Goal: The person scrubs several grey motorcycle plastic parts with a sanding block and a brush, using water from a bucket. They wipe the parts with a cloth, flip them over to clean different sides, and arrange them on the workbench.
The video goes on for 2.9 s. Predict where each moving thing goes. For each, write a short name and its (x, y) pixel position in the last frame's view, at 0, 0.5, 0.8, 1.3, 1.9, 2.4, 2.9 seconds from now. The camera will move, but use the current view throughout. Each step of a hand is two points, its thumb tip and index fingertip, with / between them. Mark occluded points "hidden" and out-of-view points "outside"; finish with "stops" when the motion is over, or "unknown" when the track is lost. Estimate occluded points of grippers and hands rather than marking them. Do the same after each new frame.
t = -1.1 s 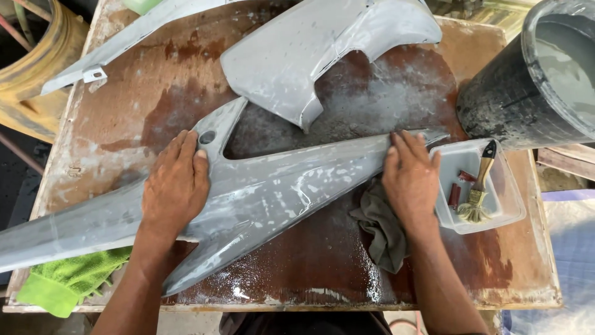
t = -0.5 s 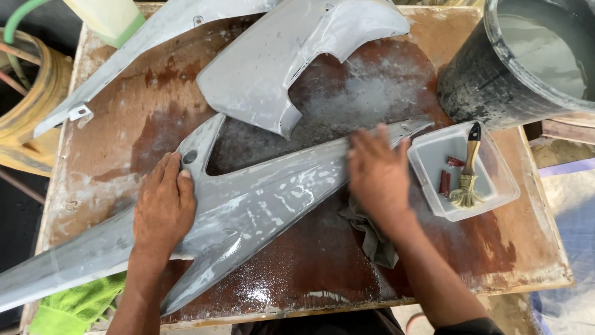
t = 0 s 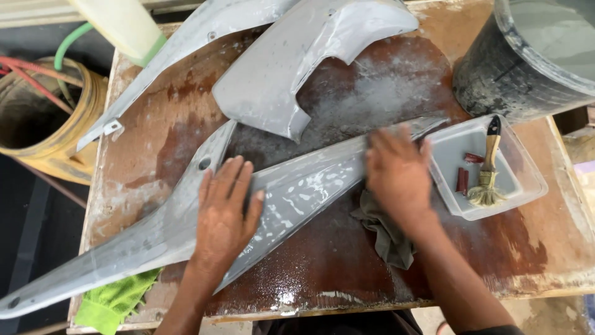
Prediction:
small dark red sanding block: hidden (372, 144) (312, 165) (371, 142) (283, 173) (395, 134) (309, 159)
left hand: (258, 190)/(248, 164) (277, 194)/(270, 167) (277, 193)/(270, 165) (277, 193)/(272, 163) (278, 191)/(270, 164) stops
right hand: (368, 154)/(369, 138) (370, 156)/(371, 138) (313, 184)/(313, 160) (367, 150)/(368, 139) (288, 191)/(284, 171) (390, 145)/(391, 133) (312, 179)/(308, 159)

